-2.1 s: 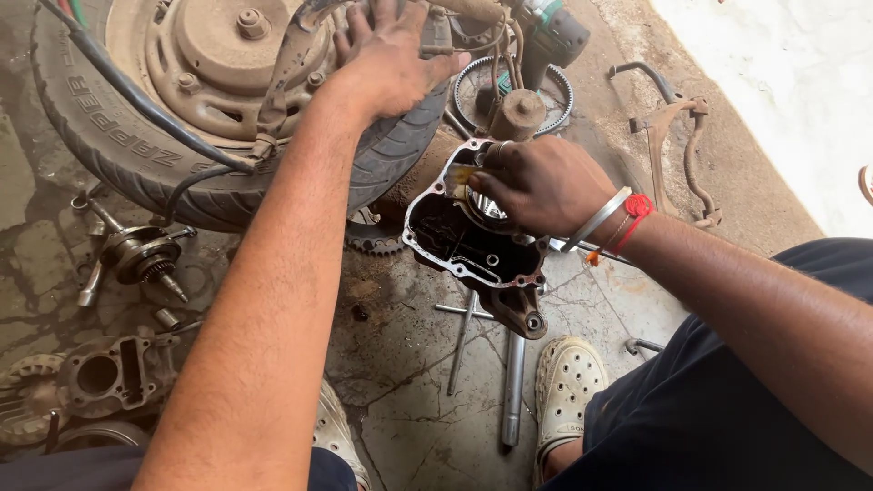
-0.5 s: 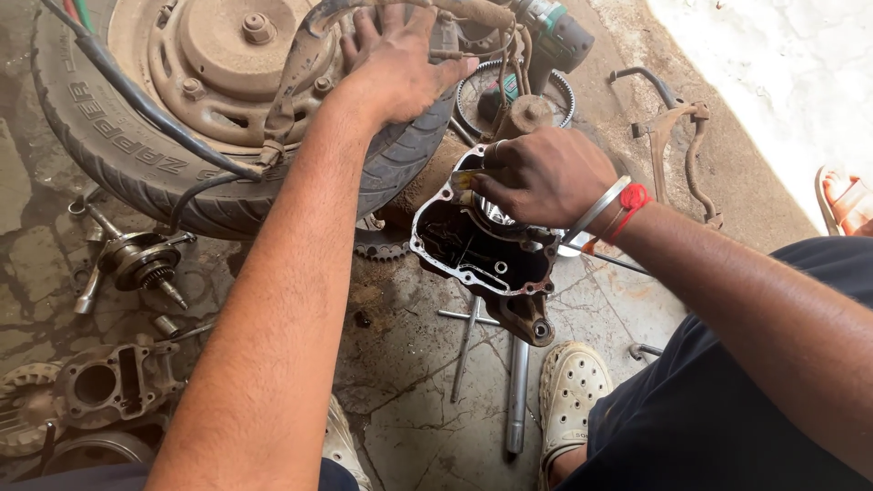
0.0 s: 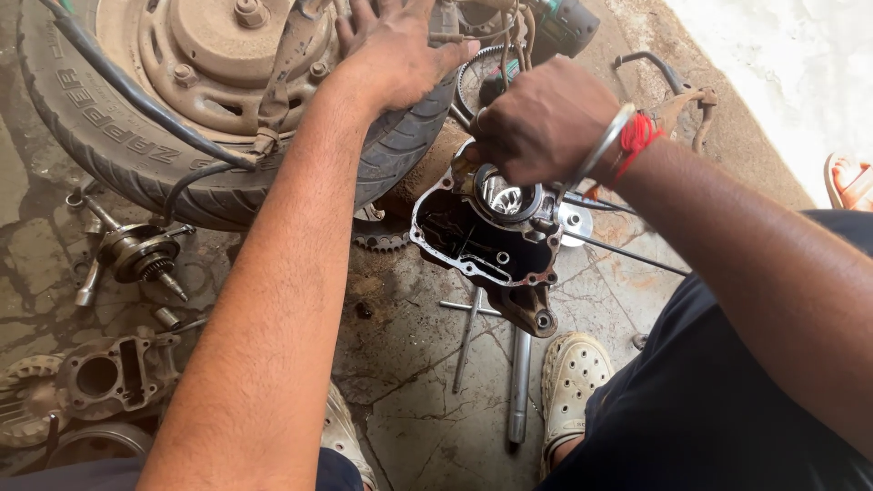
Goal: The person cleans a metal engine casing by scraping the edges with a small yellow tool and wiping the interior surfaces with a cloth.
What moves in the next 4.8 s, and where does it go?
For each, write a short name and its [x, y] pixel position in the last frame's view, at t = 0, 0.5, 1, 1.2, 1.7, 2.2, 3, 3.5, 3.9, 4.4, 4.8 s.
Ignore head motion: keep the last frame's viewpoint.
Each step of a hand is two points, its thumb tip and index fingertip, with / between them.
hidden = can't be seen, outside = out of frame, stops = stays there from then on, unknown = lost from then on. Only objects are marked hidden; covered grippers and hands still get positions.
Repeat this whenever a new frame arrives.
small yellow scraper tool: [465, 165] [462, 161] [461, 161] [461, 164] [457, 173] [452, 178] [457, 170] [455, 177] [454, 173] [456, 148] [492, 175]
left hand: [473, 54]/outside [477, 45]/[431, 19] [475, 42]/[436, 29] [477, 41]/[436, 32] [476, 44]/[435, 31] [478, 41]/[438, 31] [477, 42]/[434, 33] [476, 42]/[433, 25] [478, 38]/[445, 26] stops
right hand: [477, 147]/[498, 151] [476, 139]/[501, 134] [470, 136]/[502, 130] [463, 142]/[497, 138] [457, 151]/[492, 142] [457, 148]/[483, 142] [467, 135]/[497, 137] [461, 146]/[493, 145] [458, 149]/[494, 145] [468, 143]/[505, 152] [481, 186]/[475, 176]

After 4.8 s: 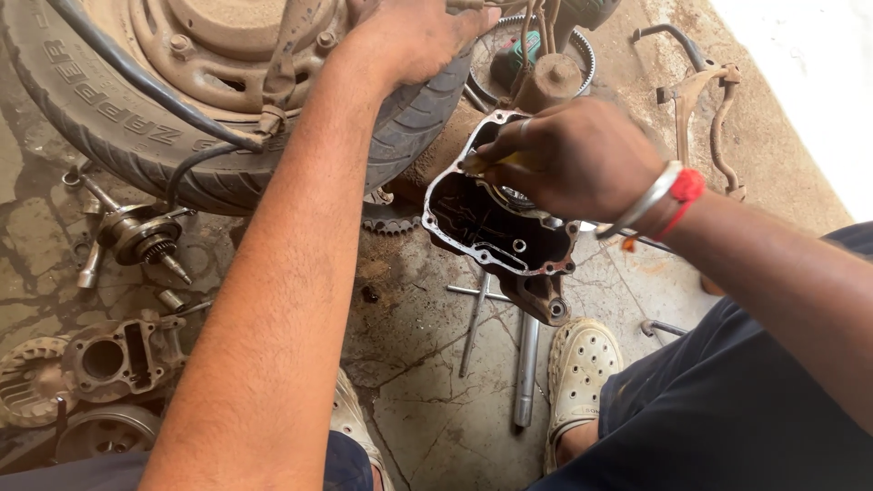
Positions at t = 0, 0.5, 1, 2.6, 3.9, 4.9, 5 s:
small yellow scraper tool: [502, 161] [482, 165] [489, 156] [457, 176] [484, 236] [517, 127] [543, 86]
left hand: [491, 16]/outside [491, 10]/[456, 9] [487, 10]/[467, 14] [483, 7]/[471, 11] [481, 15]/outside [474, 21]/outside [475, 21]/outside
right hand: [491, 173]/[484, 162] [484, 174]/[477, 160] [481, 168]/[481, 155] [476, 167]/[474, 159] [467, 267]/[430, 161] [480, 177]/[514, 98] [497, 129]/[534, 83]

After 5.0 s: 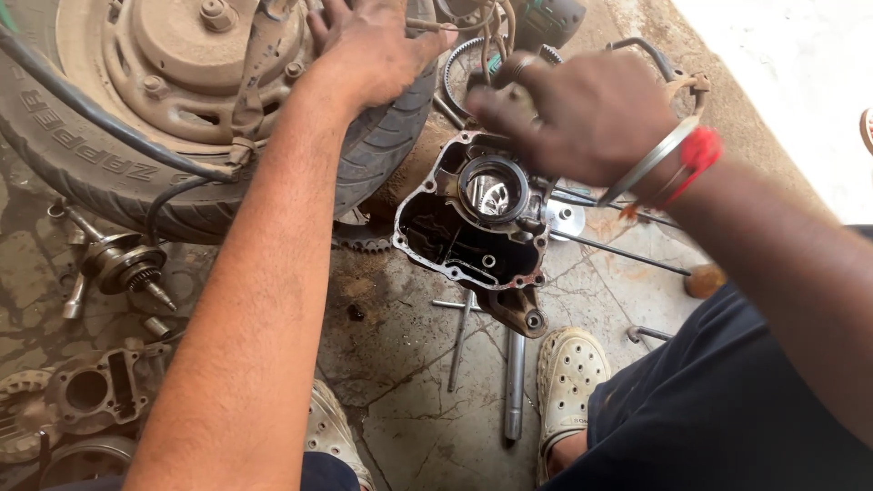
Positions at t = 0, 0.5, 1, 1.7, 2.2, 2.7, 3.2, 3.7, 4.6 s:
small yellow scraper tool: [516, 104] hidden hidden [639, 212] [637, 215] [622, 213] [614, 208] [613, 215] [606, 205]
left hand: [451, 43]/outside [447, 40]/outside [450, 47]/outside [461, 55]/outside [508, 146]/[471, 32] [506, 146]/[458, 58] [505, 147]/[455, 65] [505, 146]/[457, 61] [500, 141]/[463, 53]
right hand: [471, 147]/[508, 100] [445, 230]/[458, 135] [505, 111]/[547, 107] [628, 223]/[613, 197] [611, 218]/[610, 205] [597, 213]/[594, 196] [596, 216]/[590, 198] stops

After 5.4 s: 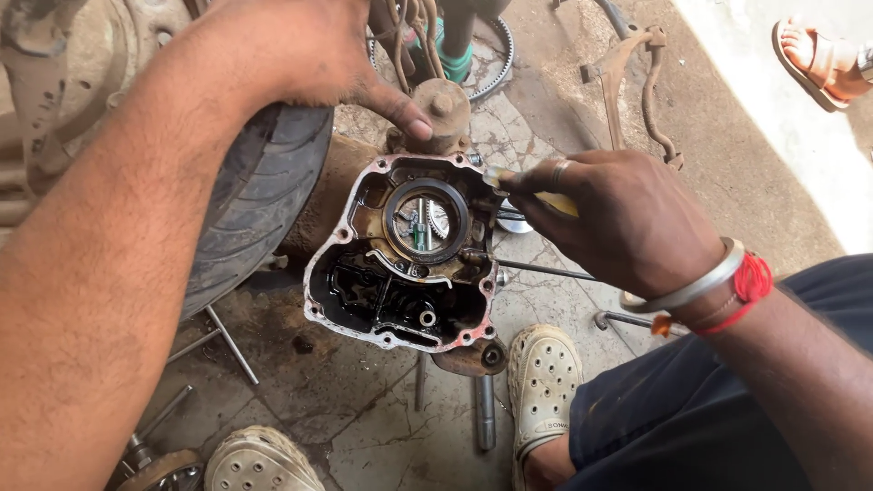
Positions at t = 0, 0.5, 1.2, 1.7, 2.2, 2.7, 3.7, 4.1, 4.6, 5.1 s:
small yellow scraper tool: [543, 196] [548, 194] [545, 184] [521, 170] [525, 173] [514, 168] [508, 167] [504, 169] [526, 150] [487, 174]
left hand: [416, 136]/[359, 22] [416, 137]/[361, 22] [420, 138]/[368, 13] [420, 138]/[359, 15] [418, 141]/[352, 38] [417, 141]/[357, 42] [414, 138]/[343, 39] [413, 140]/[354, 37] [414, 141]/[339, 53] [417, 141]/[349, 44]
right hand: [527, 209]/[518, 188] [525, 208]/[513, 192] [515, 199]/[504, 183] [505, 187]/[497, 174] [505, 186]/[495, 177] [500, 177]/[493, 166] [489, 184]/[480, 170] [478, 182]/[475, 173] [498, 169]/[491, 158] [472, 191]/[467, 173]

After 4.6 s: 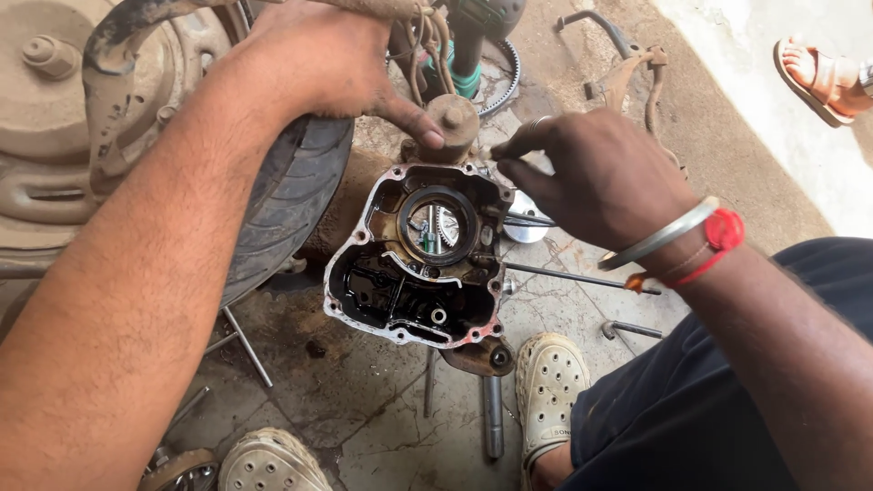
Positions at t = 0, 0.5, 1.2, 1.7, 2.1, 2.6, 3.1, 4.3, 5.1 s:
small yellow scraper tool: [528, 160] [491, 182] [525, 180] [515, 178] [516, 181] [523, 178] [518, 176] [527, 175] [516, 178]
left hand: [425, 152]/[357, 73] [427, 152]/[366, 66] [428, 150]/[368, 67] [427, 152]/[363, 66] [426, 153]/[372, 57] [428, 148]/[367, 62] [426, 150]/[371, 60] [424, 148]/[357, 58] [425, 149]/[369, 52]
right hand: [502, 177]/[496, 167] [478, 197]/[473, 181] [503, 195]/[496, 182] [501, 194]/[490, 179] [498, 189]/[487, 177] [501, 192]/[490, 178] [498, 188]/[487, 174] [508, 189]/[500, 174] [497, 189]/[487, 178]

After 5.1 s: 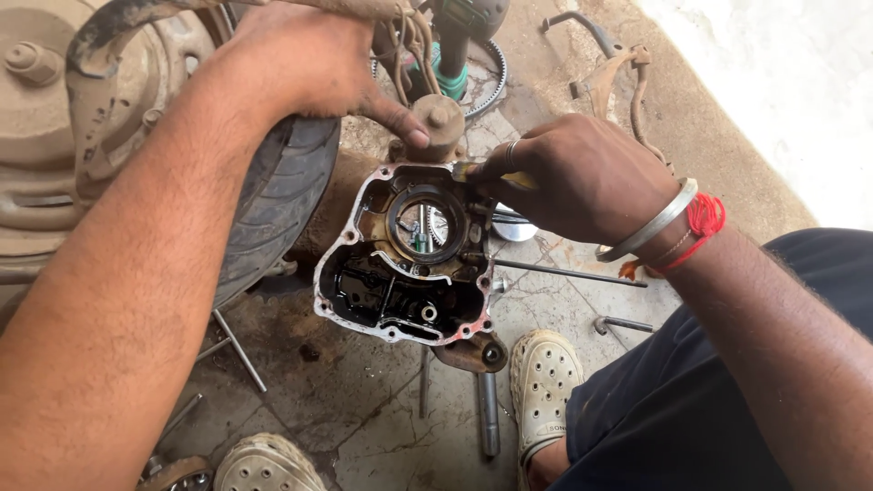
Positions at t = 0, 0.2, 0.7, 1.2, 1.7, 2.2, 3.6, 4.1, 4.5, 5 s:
small yellow scraper tool: [505, 176] [496, 172] [493, 169] [490, 165] [452, 173] [499, 181] [506, 185] hidden hidden hidden
left hand: [416, 149]/[360, 54] [419, 149]/[363, 48] [423, 148]/[364, 62] [429, 148]/[382, 60] [430, 148]/[376, 63] [428, 139]/[380, 59] [438, 124]/[400, 16] stops
right hand: [486, 187]/[476, 177] [482, 187]/[471, 176] [479, 184]/[470, 176] [471, 182]/[464, 173] [419, 173]/[416, 171] [481, 198]/[479, 172] [490, 186]/[514, 186] [467, 178]/[491, 176] [460, 171]/[479, 154] [465, 178]/[464, 146]

